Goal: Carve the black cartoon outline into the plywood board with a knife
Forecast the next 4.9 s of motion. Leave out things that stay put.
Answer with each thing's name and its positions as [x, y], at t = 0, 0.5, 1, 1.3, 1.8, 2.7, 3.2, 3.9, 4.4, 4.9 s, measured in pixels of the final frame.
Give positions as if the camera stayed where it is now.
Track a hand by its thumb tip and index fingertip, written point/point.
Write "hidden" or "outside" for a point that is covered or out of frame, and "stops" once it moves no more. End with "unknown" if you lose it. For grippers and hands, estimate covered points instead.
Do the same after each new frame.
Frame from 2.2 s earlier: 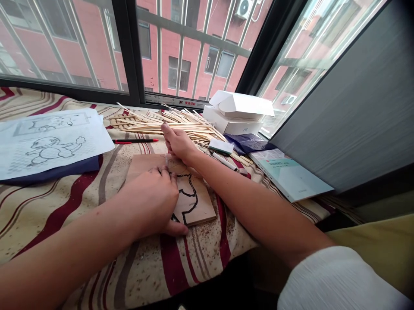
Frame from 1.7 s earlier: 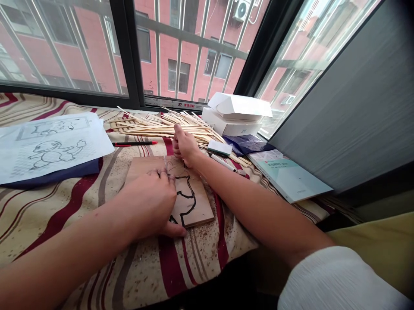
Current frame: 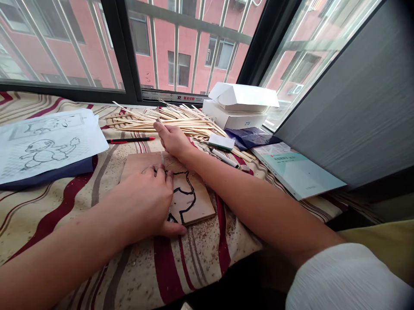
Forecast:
carving knife: hidden [177, 137] [178, 137] [178, 138] [178, 137] [175, 137] [175, 136] [166, 138] [168, 138] [170, 139]

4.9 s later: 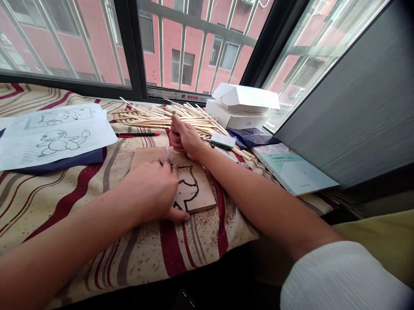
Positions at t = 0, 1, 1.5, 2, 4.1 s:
plywood board with black cartoon outline: [167, 185] [167, 185] [169, 183] [166, 186] [170, 193]
carving knife: [177, 135] [183, 136] [224, 115] [208, 128] [170, 126]
left hand: [187, 215]/[172, 172] [183, 219]/[174, 167] [186, 212]/[176, 168] [189, 181]/[190, 165] [189, 191]/[174, 176]
right hand: [166, 111]/[177, 132] [177, 115]/[183, 131] [225, 72]/[219, 100] [198, 129]/[197, 130] [157, 121]/[161, 125]

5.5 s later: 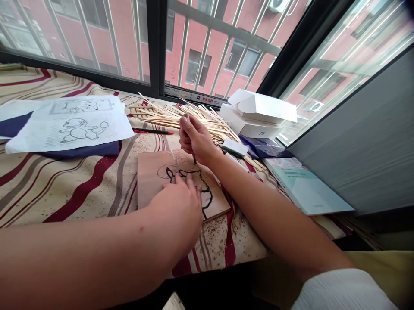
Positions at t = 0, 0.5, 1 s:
left hand: [187, 226]/[201, 191] [194, 229]/[203, 195] [187, 213]/[201, 190]
right hand: [176, 113]/[186, 127] [178, 113]/[185, 128] [185, 110]/[188, 128]

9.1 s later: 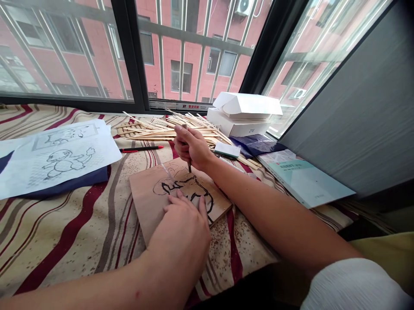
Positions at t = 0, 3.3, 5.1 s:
plywood board with black cartoon outline: [177, 200] [179, 209] [181, 208]
left hand: [194, 233]/[205, 201] [142, 252]/[181, 189] [139, 236]/[168, 173]
right hand: [170, 120]/[185, 139] [177, 126]/[182, 139] [176, 126]/[182, 140]

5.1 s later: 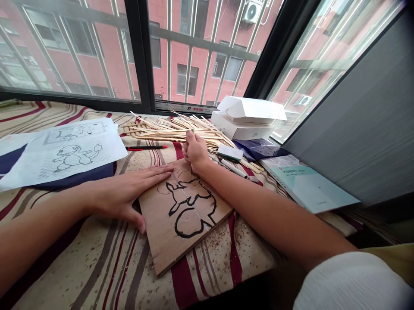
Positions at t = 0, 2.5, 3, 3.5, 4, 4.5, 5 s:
plywood board with black cartoon outline: [182, 206] [181, 205] [181, 204] [184, 195] [189, 186] [189, 186] [189, 190]
carving knife: [191, 151] [192, 150] [194, 156] [207, 127] [219, 136] [202, 120] [191, 154]
left hand: [140, 231]/[171, 171] [143, 227]/[170, 172] [143, 230]/[171, 171] [158, 227]/[171, 173] [174, 219]/[175, 171] [159, 204]/[178, 166] [162, 217]/[182, 169]
right hand: [181, 125]/[186, 140] [189, 125]/[192, 140] [195, 128]/[194, 140] [195, 123]/[204, 137] [207, 132]/[217, 144] [190, 115]/[196, 131] [190, 156]/[190, 159]

